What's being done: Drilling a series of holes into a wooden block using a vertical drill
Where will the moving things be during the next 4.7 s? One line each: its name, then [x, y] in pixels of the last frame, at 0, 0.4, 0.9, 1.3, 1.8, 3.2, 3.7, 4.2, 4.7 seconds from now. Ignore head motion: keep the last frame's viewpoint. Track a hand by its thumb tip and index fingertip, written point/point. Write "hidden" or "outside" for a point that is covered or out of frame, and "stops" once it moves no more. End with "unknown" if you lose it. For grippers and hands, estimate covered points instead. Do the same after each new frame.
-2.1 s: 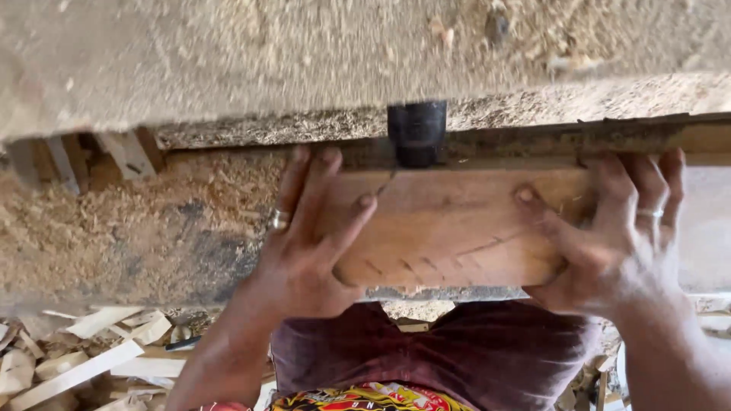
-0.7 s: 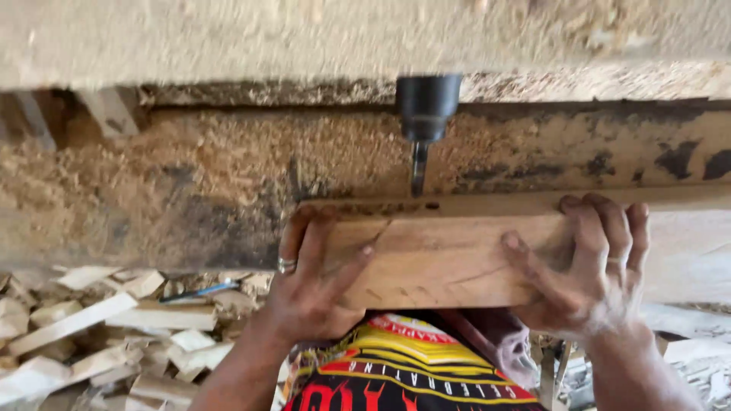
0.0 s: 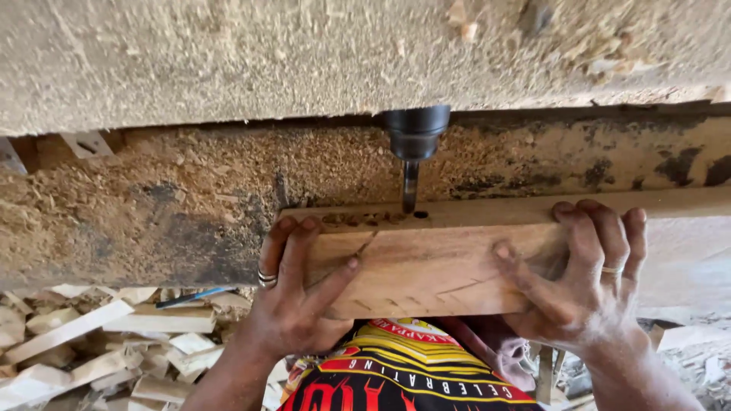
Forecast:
long wooden block with pencil marks: [491, 259] [490, 264] [481, 268] [481, 269] [489, 266] [496, 265] [486, 303] [490, 277] [492, 283]
left hand: [350, 306]/[354, 261] [348, 306]/[355, 266] [346, 306]/[349, 268] [347, 303]/[351, 267] [351, 307]/[353, 261] [322, 291]/[345, 251] [342, 310]/[354, 291] [354, 289]/[345, 263] [355, 303]/[353, 281]
right hand: [505, 280]/[501, 236] [514, 276]/[495, 236] [515, 283]/[489, 240] [527, 274]/[492, 240] [522, 275]/[494, 237] [532, 275]/[507, 230] [519, 312]/[489, 272] [528, 290]/[497, 238] [533, 269]/[491, 247]

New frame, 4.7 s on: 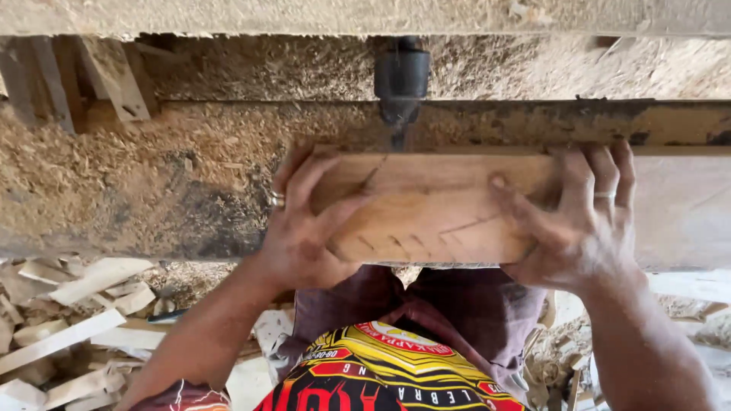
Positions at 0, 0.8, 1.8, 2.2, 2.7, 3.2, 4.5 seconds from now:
long wooden block with pencil marks: [491, 209] [498, 216] [492, 218] [503, 191] [502, 185] [499, 204] [495, 182]
left hand: [364, 238]/[366, 200] [365, 242]/[373, 213] [351, 241]/[367, 210] [369, 215]/[372, 171] [356, 206]/[357, 169] [337, 230]/[348, 192] [349, 216]/[352, 166]
right hand: [528, 211]/[490, 172] [536, 213]/[496, 175] [529, 222]/[493, 183] [535, 221]/[504, 152] [528, 199]/[494, 144] [522, 223]/[484, 168] [535, 178]/[502, 138]

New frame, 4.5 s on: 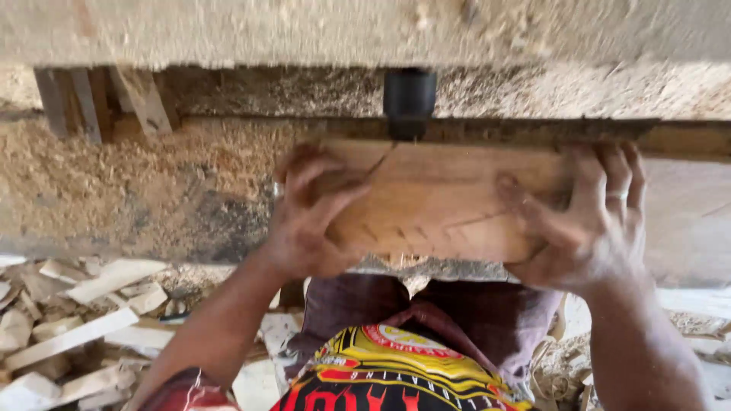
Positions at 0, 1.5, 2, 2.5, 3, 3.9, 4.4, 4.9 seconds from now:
long wooden block with pencil marks: [497, 205] [503, 249] [516, 259] [506, 259] [518, 269] [514, 258] [517, 256] [522, 221]
left hand: [364, 232]/[368, 189] [374, 261]/[381, 249] [372, 284]/[387, 259] [397, 298]/[388, 267] [380, 278]/[385, 279] [392, 294]/[389, 269] [375, 269]/[394, 264] [386, 252]/[391, 219]
right hand: [534, 201]/[503, 167] [532, 235]/[496, 213] [543, 252]/[514, 229] [542, 245]/[506, 233] [543, 262]/[522, 235] [554, 267]/[517, 232] [553, 240]/[523, 226] [567, 213]/[529, 180]

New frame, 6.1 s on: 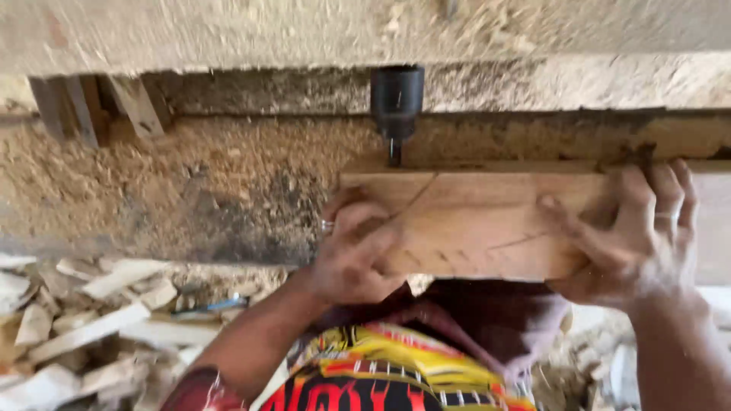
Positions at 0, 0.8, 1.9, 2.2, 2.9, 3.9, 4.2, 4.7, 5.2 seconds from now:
long wooden block with pencil marks: [532, 224] [534, 234] [529, 211] [518, 252] [505, 223] [481, 223] [484, 212] [494, 208] [490, 231]
left hand: [404, 259]/[400, 231] [385, 264]/[382, 246] [372, 241]/[366, 212] [371, 284]/[362, 274] [347, 249]/[358, 198] [340, 242]/[350, 196] [358, 244]/[350, 187] [340, 239]/[343, 207] [349, 268]/[354, 219]
right hand: [570, 212]/[546, 184] [569, 239]/[540, 199] [549, 227]/[527, 176] [538, 255]/[509, 226] [536, 243]/[497, 189] [518, 228]/[471, 196] [516, 233]/[477, 184] [515, 196]/[483, 172] [508, 228]/[480, 199]

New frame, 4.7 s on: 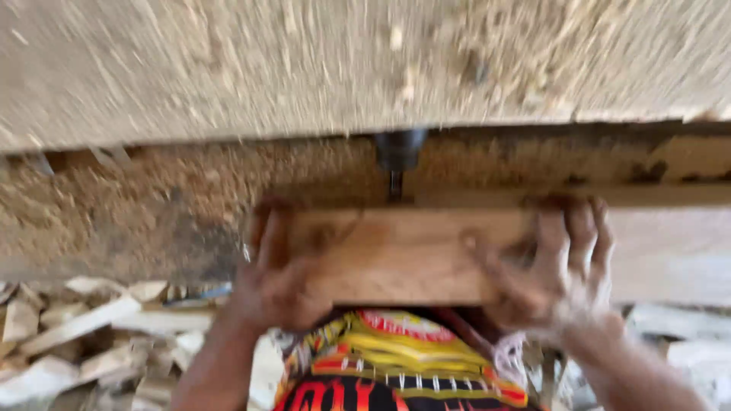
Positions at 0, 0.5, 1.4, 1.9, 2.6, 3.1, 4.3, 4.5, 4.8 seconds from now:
long wooden block with pencil marks: [477, 250] [474, 273] [462, 278] [466, 270] [470, 277] [481, 303] [498, 295] [493, 291] [499, 289]
left hand: [323, 279]/[323, 250] [335, 309]/[336, 265] [326, 306]/[329, 271] [329, 291]/[331, 260] [339, 307]/[332, 263] [339, 326]/[343, 289] [335, 300]/[336, 261] [338, 295]/[336, 264] [350, 300]/[344, 265]
right hand: [498, 238]/[465, 219] [492, 267]/[463, 246] [487, 262]/[451, 250] [488, 261]/[453, 237] [503, 285]/[454, 254] [514, 293]/[466, 283] [509, 318]/[482, 266] [498, 321]/[478, 275] [512, 304]/[487, 275]

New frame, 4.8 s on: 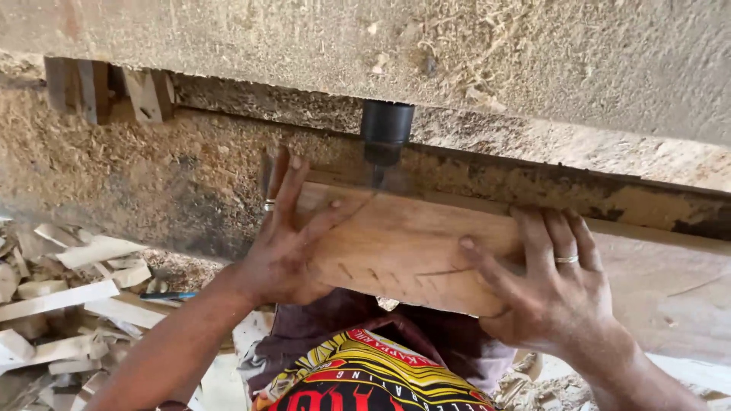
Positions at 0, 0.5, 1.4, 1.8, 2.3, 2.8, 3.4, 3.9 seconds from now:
long wooden block with pencil marks: [474, 258] [474, 260] [474, 264] [469, 259] [398, 245] [403, 245] [438, 236] [439, 242]
left hand: [342, 260]/[347, 207] [352, 259]/[346, 217] [353, 269]/[359, 237] [351, 265]/[346, 218] [291, 257]/[279, 199] [286, 251]/[284, 196] [321, 252]/[310, 186] [333, 257]/[309, 190]
right hand: [486, 283]/[464, 239] [497, 283]/[471, 243] [491, 301]/[484, 250] [484, 288]/[481, 237] [405, 283]/[402, 226] [391, 266]/[392, 221] [403, 258]/[421, 204] [440, 257]/[431, 223]

